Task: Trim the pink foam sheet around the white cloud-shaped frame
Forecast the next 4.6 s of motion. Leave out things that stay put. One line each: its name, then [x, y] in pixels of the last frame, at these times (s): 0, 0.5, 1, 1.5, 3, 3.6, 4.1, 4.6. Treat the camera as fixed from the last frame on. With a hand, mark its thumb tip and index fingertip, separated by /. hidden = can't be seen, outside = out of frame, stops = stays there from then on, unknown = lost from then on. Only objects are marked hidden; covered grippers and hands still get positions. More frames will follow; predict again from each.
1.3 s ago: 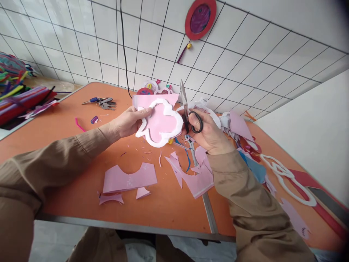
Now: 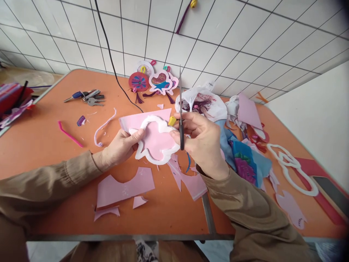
white cloud-shaped frame on pink foam sheet: [156, 138] [155, 138] [154, 134] [150, 131] [148, 129] [132, 153] [127, 153] [125, 155]
black-handled scissors: [181, 119] [181, 118] [195, 112] [211, 138] [216, 132] [213, 155] [195, 167] [183, 170]
left hand: [149, 130]/[144, 146] [149, 130]/[141, 149] [145, 124]/[142, 136] [142, 119]/[133, 140] [141, 119]/[128, 140] [137, 142]/[127, 140] [128, 147]/[136, 148] [135, 148]/[134, 153]
right hand: [161, 129]/[171, 118] [160, 129]/[170, 118] [181, 125]/[184, 116] [211, 144]/[195, 136] [209, 138]/[200, 133] [212, 168]/[196, 155] [192, 178]/[184, 170] [181, 180]/[175, 176]

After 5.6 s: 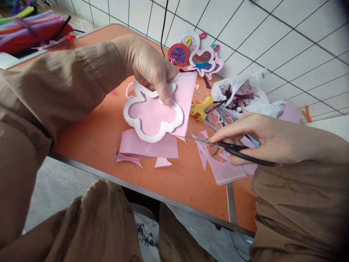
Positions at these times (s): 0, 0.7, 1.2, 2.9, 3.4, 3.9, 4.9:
white cloud-shaped frame on pink foam sheet: [154, 112] [154, 112] [154, 112] [153, 115] [153, 115] [157, 111] [219, 70]
black-handled scissors: [221, 144] [218, 143] [218, 143] hidden [211, 145] [220, 145] [266, 79]
left hand: [159, 107]/[166, 110] [163, 111]/[169, 112] [160, 107]/[168, 111] [169, 107]/[161, 107] [162, 110]/[151, 103] [163, 101]/[172, 103] [242, 35]/[183, 76]
right hand: [215, 151]/[209, 150] [215, 152]/[201, 150] [213, 152]/[205, 155] unknown

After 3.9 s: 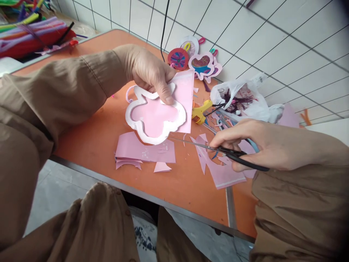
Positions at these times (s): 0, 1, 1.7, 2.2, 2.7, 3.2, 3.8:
white cloud-shaped frame on pink foam sheet: [156, 114] [216, 77] [224, 76] [225, 65] [221, 69] [217, 70] [204, 79]
black-handled scissors: [219, 149] [262, 86] [262, 88] [264, 81] [266, 80] [257, 86] [253, 92]
left hand: [162, 104]/[172, 107] [236, 46]/[182, 82] [250, 41]/[183, 83] [249, 23]/[181, 76] [241, 31]/[184, 72] [241, 32]/[180, 77] [223, 54]/[199, 63]
right hand: [222, 159]/[209, 155] [263, 103]/[227, 100] [265, 100]/[240, 108] [261, 101]/[229, 102] [238, 103]/[249, 109] [233, 105]/[251, 112] [232, 112]/[241, 114]

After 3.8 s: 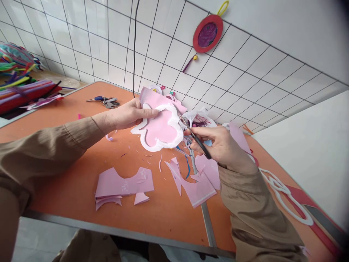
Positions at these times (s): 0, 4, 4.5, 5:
white cloud-shaped frame on pink foam sheet: [160, 126] [146, 144] [145, 147] [146, 147]
black-handled scissors: [190, 131] [184, 146] stops
left hand: [165, 114]/[155, 116] [154, 140]/[154, 136] [154, 143]/[153, 138] [156, 143]/[147, 144]
right hand: [182, 145]/[189, 145] [180, 161]/[191, 159] [184, 165]/[182, 158] [182, 164]/[182, 158]

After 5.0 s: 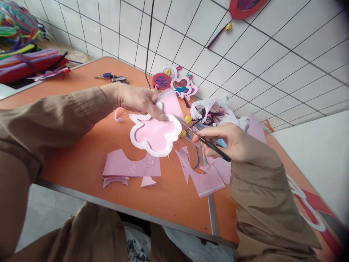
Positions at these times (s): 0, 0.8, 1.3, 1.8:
left hand: [170, 127]/[158, 128] [174, 124]/[170, 127] [173, 123]/[169, 127] [170, 127]/[165, 129]

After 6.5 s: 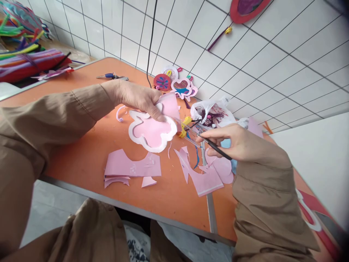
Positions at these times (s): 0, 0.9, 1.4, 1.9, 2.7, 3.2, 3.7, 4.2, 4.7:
white cloud-shaped frame on pink foam sheet: [153, 128] [165, 124] [157, 136] [156, 137] [151, 145] [150, 131] [150, 131] [153, 126] [152, 125]
black-handled scissors: [206, 139] [212, 123] [198, 123] [193, 127] [189, 133] [193, 130] [187, 135] [180, 141] [178, 140]
left hand: [159, 123]/[160, 120] [168, 108]/[152, 124] [158, 121]/[138, 139] [157, 125]/[134, 145] [151, 126]/[135, 142] [146, 113]/[136, 126] [147, 114]/[128, 135] [144, 109]/[141, 120] [147, 109]/[131, 131]
right hand: [202, 151]/[199, 147] [216, 144]/[199, 135] [184, 138]/[185, 129] [183, 143]/[182, 135] [181, 153]/[176, 140] [182, 148]/[178, 138] [182, 153]/[176, 142] [170, 145]/[167, 137] [168, 148]/[166, 138]

